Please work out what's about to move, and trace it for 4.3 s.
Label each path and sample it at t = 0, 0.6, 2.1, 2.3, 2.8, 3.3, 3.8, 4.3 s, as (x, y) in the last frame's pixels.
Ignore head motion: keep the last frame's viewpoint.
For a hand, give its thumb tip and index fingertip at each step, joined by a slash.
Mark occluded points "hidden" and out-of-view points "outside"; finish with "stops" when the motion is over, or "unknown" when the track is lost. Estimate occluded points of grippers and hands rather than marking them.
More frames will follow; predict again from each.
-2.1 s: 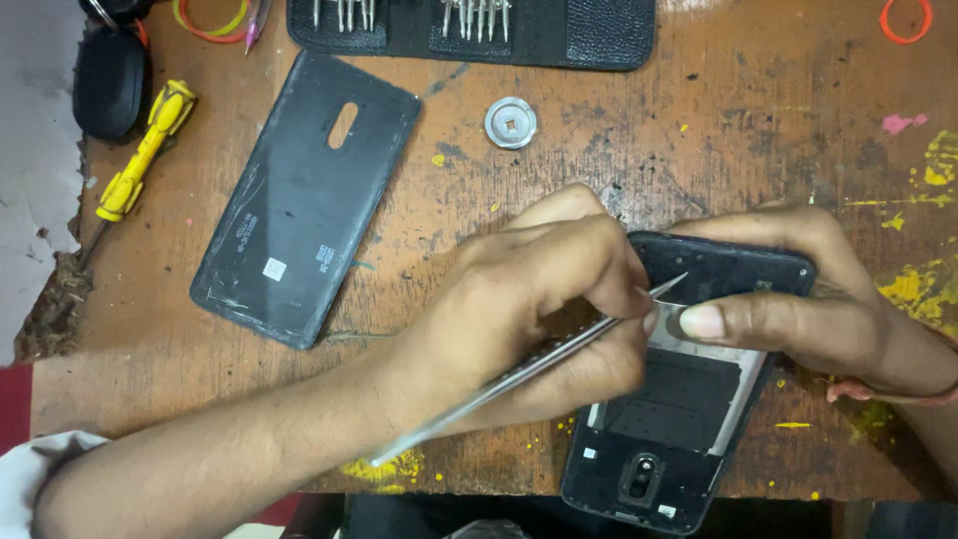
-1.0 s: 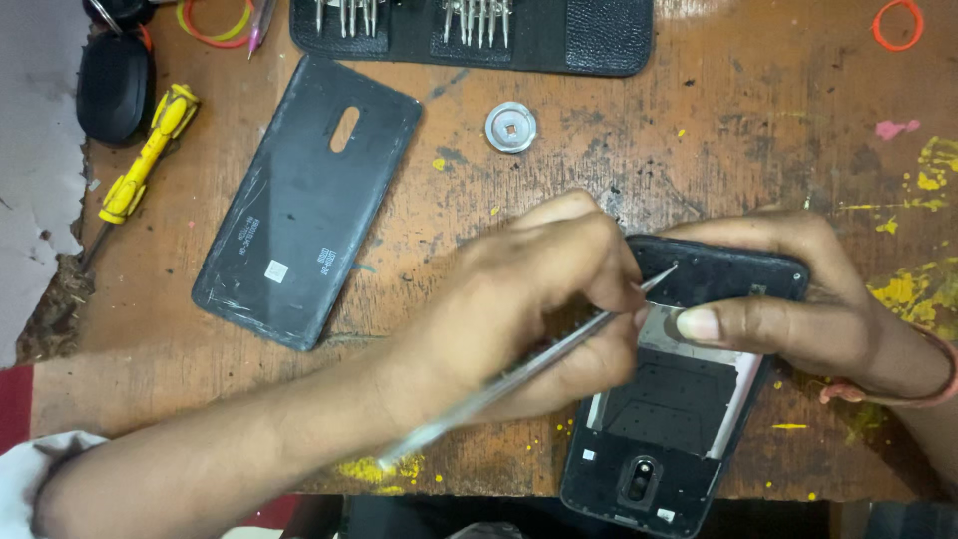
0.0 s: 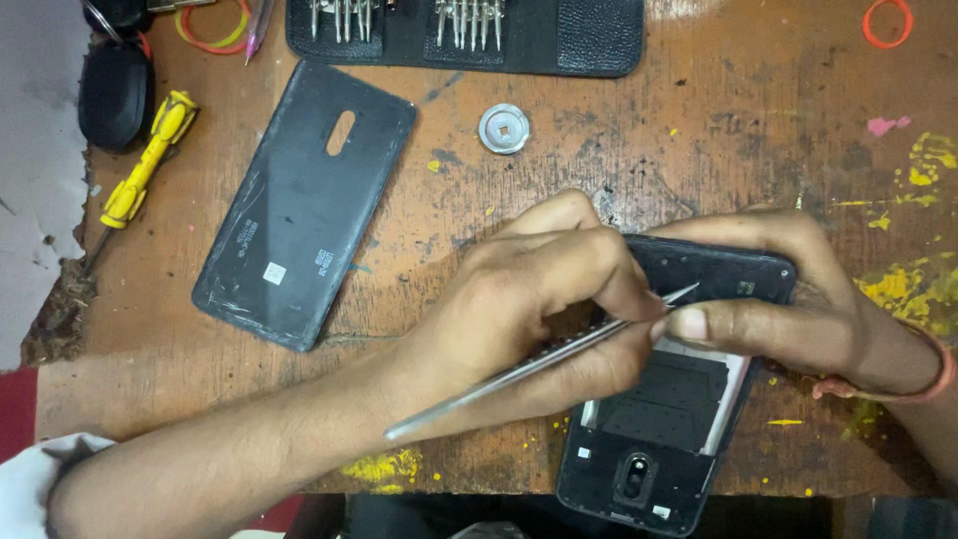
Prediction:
right hand: (691, 330)/(638, 264) (694, 342)/(643, 284) (686, 338)/(642, 284) (689, 335)/(640, 279) (688, 336)/(638, 278) (686, 337)/(636, 285) (692, 338)/(639, 280) (689, 339)/(637, 276)

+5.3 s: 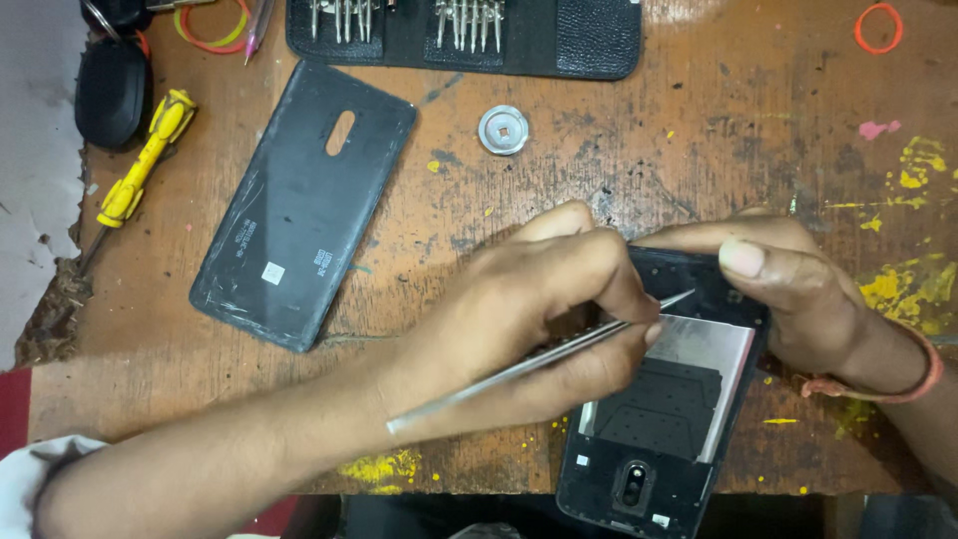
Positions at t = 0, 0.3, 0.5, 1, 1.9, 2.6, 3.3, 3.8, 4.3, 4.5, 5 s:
black smartphone without back cover: (666, 394) (665, 408) (662, 397) (647, 264) (679, 252) (661, 251) (657, 253) (659, 257) (670, 264) (707, 269) (687, 263)
metal tweezers: (542, 361) (538, 375) (538, 365) (535, 291) (571, 317) (543, 297) (529, 310) (530, 304) (551, 321) (594, 353) (554, 326)
left hand: (629, 351)/(611, 335) (639, 358)/(608, 352) (654, 321)/(626, 305) (645, 308)/(593, 180) (676, 304)/(634, 186) (661, 296)/(627, 170) (658, 301)/(624, 178) (656, 298)/(625, 182) (667, 310)/(628, 195) (694, 330)/(668, 206) (671, 313)/(636, 191)
right hand: (733, 250)/(641, 268) (739, 265)/(633, 272) (784, 234)/(627, 273) (780, 188)/(696, 136) (827, 223)/(778, 149) (824, 219)/(755, 152) (806, 202)/(744, 158) (817, 214)/(745, 159) (800, 210)/(747, 170) (732, 279)/(740, 201) (830, 186)/(796, 106)

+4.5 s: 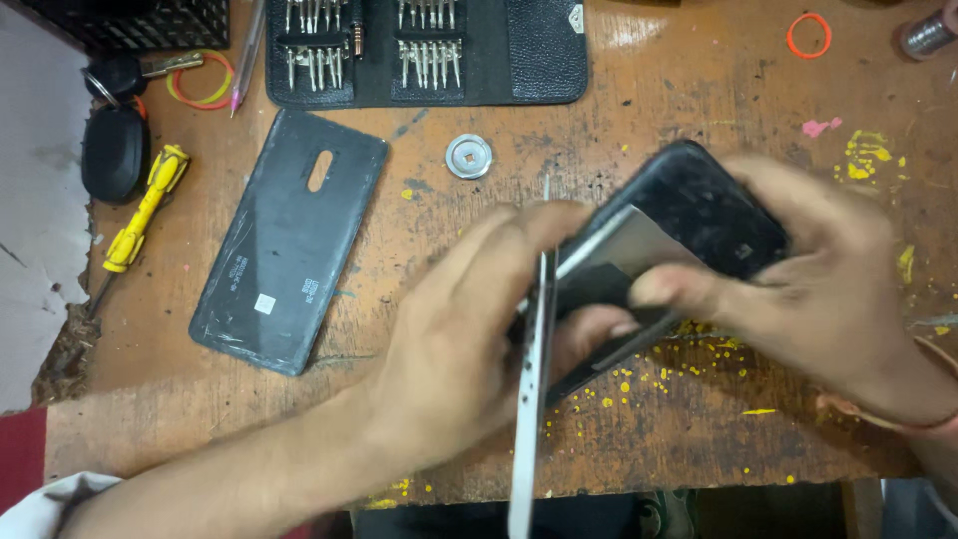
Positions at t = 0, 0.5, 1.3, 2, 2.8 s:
black smartphone without back cover: (636, 273) (610, 269) (708, 190) (712, 228) (706, 225)
metal tweezers: (534, 359) (499, 338) (487, 336) (481, 342) (467, 329)
left hand: (624, 329)/(583, 219) (603, 316)/(558, 208) (594, 350)/(577, 288) (581, 322)/(579, 282) (583, 308)/(583, 271)
right hand: (664, 280)/(668, 208) (721, 189)/(688, 121) (823, 139)/(783, 74) (825, 181)/(850, 95) (933, 161)/(839, 129)

